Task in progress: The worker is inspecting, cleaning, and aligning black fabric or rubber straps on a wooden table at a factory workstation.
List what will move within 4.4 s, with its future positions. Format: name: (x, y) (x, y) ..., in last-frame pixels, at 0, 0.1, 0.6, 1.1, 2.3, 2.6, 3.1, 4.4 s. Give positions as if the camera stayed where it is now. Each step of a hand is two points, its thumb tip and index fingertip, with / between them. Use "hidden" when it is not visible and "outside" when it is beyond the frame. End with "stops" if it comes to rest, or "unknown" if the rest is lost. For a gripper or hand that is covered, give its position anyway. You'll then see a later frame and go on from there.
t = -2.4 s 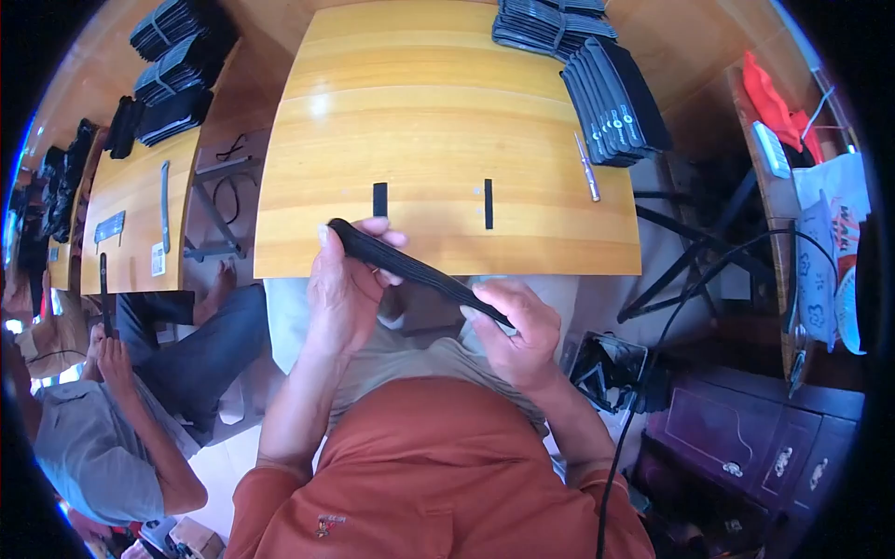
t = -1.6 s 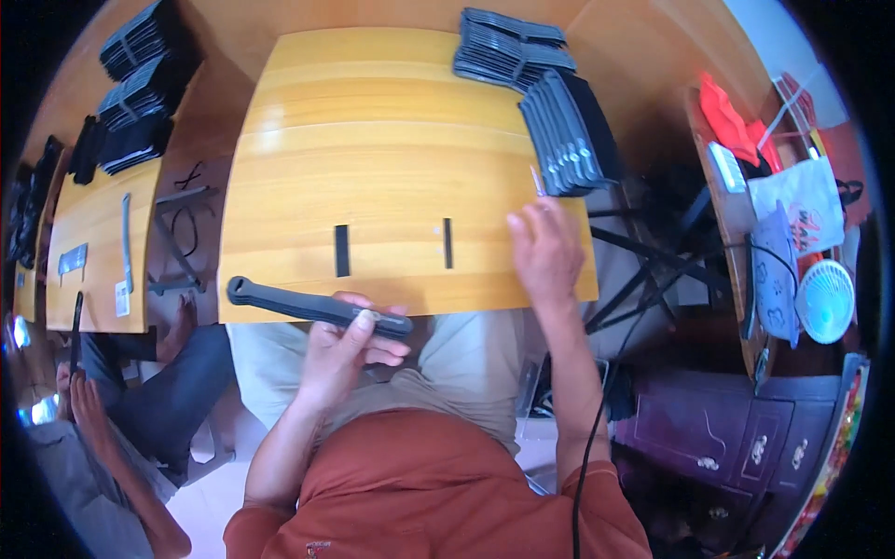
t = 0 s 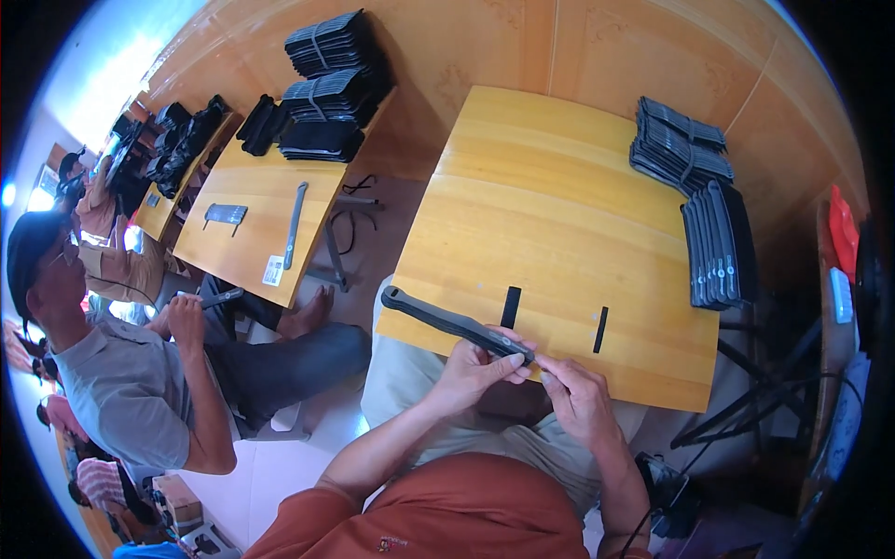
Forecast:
stack of dark straps: (456, 324) (458, 326) (456, 318) (456, 325) (465, 324) (470, 327) (503, 367) (490, 367)
left hand: (516, 356)/(519, 337) (518, 357)/(521, 338) (513, 349)/(516, 328) (516, 358)/(516, 335) (528, 370)/(526, 354) (528, 385)/(521, 366) (500, 441)/(513, 419) (466, 444)/(480, 441)
right hand: (547, 377)/(541, 359) (550, 380)/(542, 361) (546, 375)/(538, 349) (544, 381)/(536, 355) (544, 376)/(539, 357) (542, 391)/(533, 378) (535, 442)/(517, 428) (498, 431)/(500, 423)

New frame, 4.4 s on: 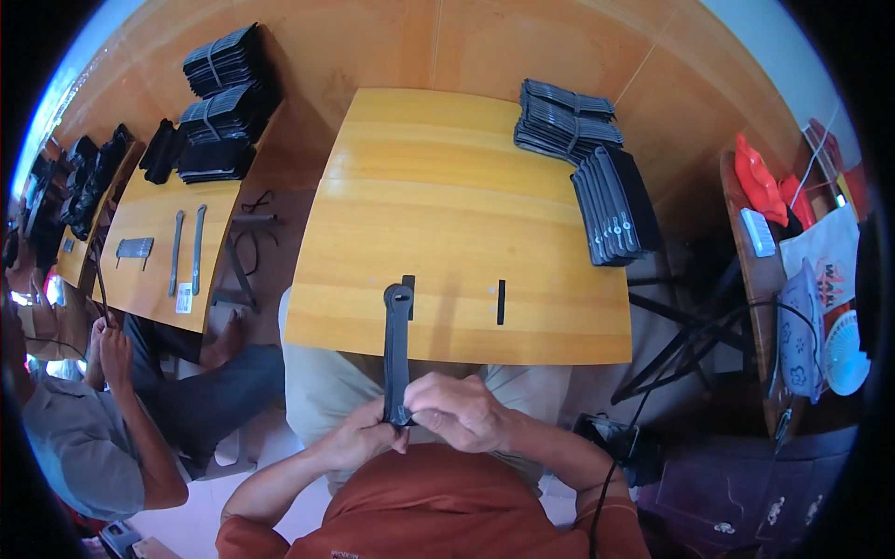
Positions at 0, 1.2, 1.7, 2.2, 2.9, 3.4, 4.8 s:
stack of dark straps: (397, 355) (332, 367) (329, 369) (334, 350) (335, 355) (325, 374) (344, 360)
small screwdriver: hidden hidden hidden (425, 359) (420, 380) (413, 373) hidden
gray strap with white logo: hidden (485, 159) (444, 201) stops
left hand: (394, 436)/(407, 430) (339, 413)/(364, 415) (376, 404)/(382, 395) (390, 375)/(386, 351) (400, 379)/(391, 353) (396, 377)/(380, 354) (408, 399)/(396, 376)
right hand: (416, 414)/(416, 406) (518, 163)/(523, 160) (457, 253)/(460, 245) (433, 369)/(428, 356) (434, 389)/(425, 374) (428, 391)/(421, 370) (443, 399)/(414, 386)

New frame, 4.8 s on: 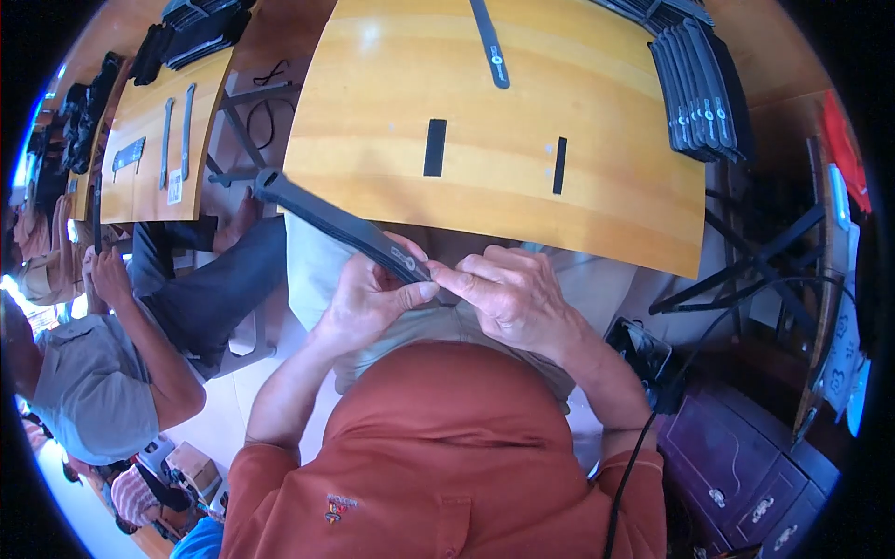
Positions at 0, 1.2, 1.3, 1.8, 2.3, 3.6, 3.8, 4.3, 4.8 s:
stack of dark straps: (348, 231) (425, 215) (435, 255) (363, 245) (372, 228) (357, 229) (361, 225) (346, 236) (305, 219)
gray strap with white logo: (488, 35) (488, 35) (488, 35) (488, 35) (488, 35) (476, 38) (429, 31) (398, 17) (390, 18)
gray strap with white logo: hidden hidden (504, 219) outside (407, 29) (353, 23) stops
left hand: (429, 282)/(417, 251) (426, 318)/(437, 312) (406, 341)/(409, 340) (352, 313)/(382, 320) (372, 299)/(398, 299) (375, 299)/(395, 290) (380, 300)/(399, 291) (390, 304)/(402, 286) (373, 243)/(377, 220)
right hand: (474, 285)/(437, 266) (435, 312)/(434, 294) (553, 175)/(546, 175) (503, 14)/(498, 1) (414, 81)/(420, 63) (488, 44)/(479, 34) (442, 38)/(436, 29) (409, 23)/(405, 15) (445, 137)/(433, 111)

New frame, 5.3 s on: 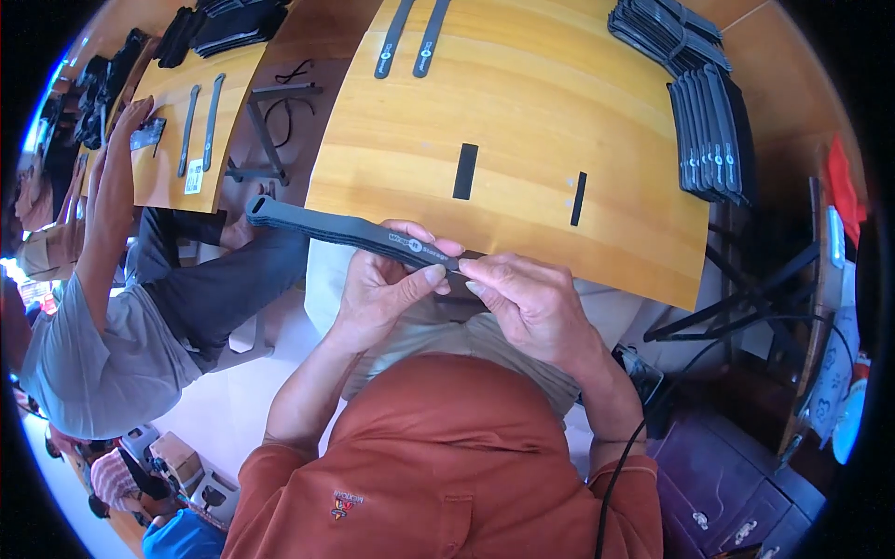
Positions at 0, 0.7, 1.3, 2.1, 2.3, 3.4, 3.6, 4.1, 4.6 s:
stack of dark straps: (354, 232) (355, 241) (355, 270) (368, 238) (377, 234) (387, 240) (387, 238) (402, 260) (371, 252)
small screwdriver: (461, 274) (467, 272) hidden hidden hidden (497, 319) hidden hidden hidden
left hand: (436, 271)/(428, 233) (450, 271)/(436, 236) (452, 275)/(437, 248) (461, 286)/(450, 251) (464, 299)/(454, 267) (448, 313)/(449, 277) (449, 314)/(450, 277) (452, 347)/(459, 315) (441, 333)/(440, 294)
right hand: (479, 288)/(467, 266) (489, 289)/(476, 267) (483, 284)/(473, 258) (487, 294)/(468, 276) (497, 308)/(471, 287) (473, 310)/(460, 293) (469, 313)/(464, 298) (495, 291)/(497, 290) (449, 337)/(451, 321)

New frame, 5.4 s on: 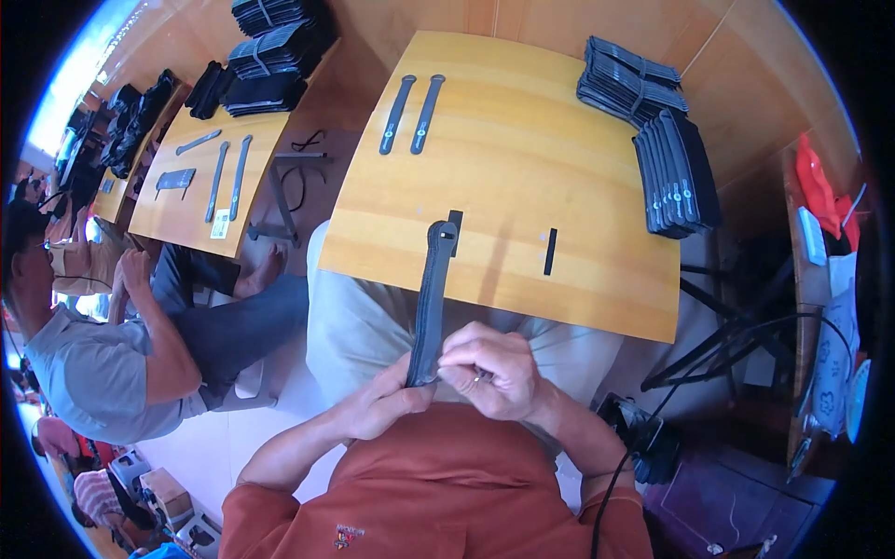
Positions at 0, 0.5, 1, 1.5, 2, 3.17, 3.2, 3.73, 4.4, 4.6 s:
stack of dark straps: (431, 303) (405, 338) (384, 317) (387, 311) (373, 304) (354, 291) (354, 291) (355, 294) (348, 316) (349, 345)
small screwdriver: (478, 376) (704, 200) hidden hidden hidden (448, 323) (448, 323) (449, 327) (442, 319) (438, 318)
gray strap with white logo: hidden (656, 180) (517, 116) (475, 124) (456, 115) (460, 129) stops
left hand: (428, 397)/(441, 380) (388, 393)/(384, 401) (381, 373)/(385, 390) (371, 357)/(400, 372) (388, 356)/(409, 349) (419, 315)/(417, 292) (421, 317)/(418, 292) (423, 324)/(421, 297) (426, 323)/(417, 296) (427, 325)/(416, 305)
right hand: (441, 371)/(447, 363) (682, 166)/(681, 164) (535, 129)/(538, 122) (471, 174)/(477, 162) (451, 160)/(457, 154) (454, 333)/(447, 316) (454, 333)/(447, 317) (456, 335)/(451, 318) (460, 340)/(451, 313) (454, 343)/(450, 313)

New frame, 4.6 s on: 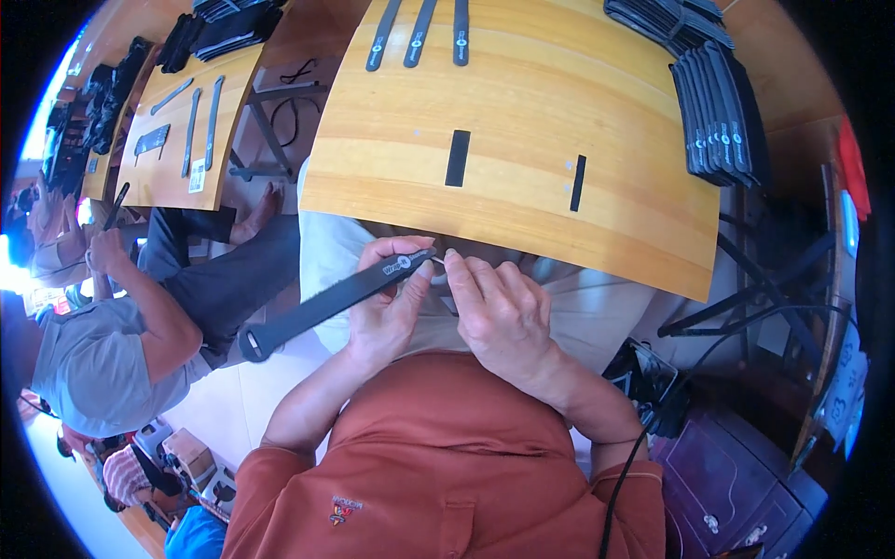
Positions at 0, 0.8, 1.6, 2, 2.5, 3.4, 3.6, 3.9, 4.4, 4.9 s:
stack of dark straps: (337, 299) (347, 267) (370, 254) (369, 255) (367, 254) (397, 238) (389, 238) (379, 236) (376, 240) (368, 251)
small screwdriver: (442, 261) (449, 274) (468, 285) hidden hidden (493, 292) (468, 292) (466, 295) (467, 293) (458, 290)
right hand: (462, 291)/(456, 255) (466, 282)/(458, 264) (470, 294)/(462, 279) (469, 291)/(457, 272) (474, 304)/(457, 279) (464, 314)/(467, 293) (472, 305)/(461, 281) stops

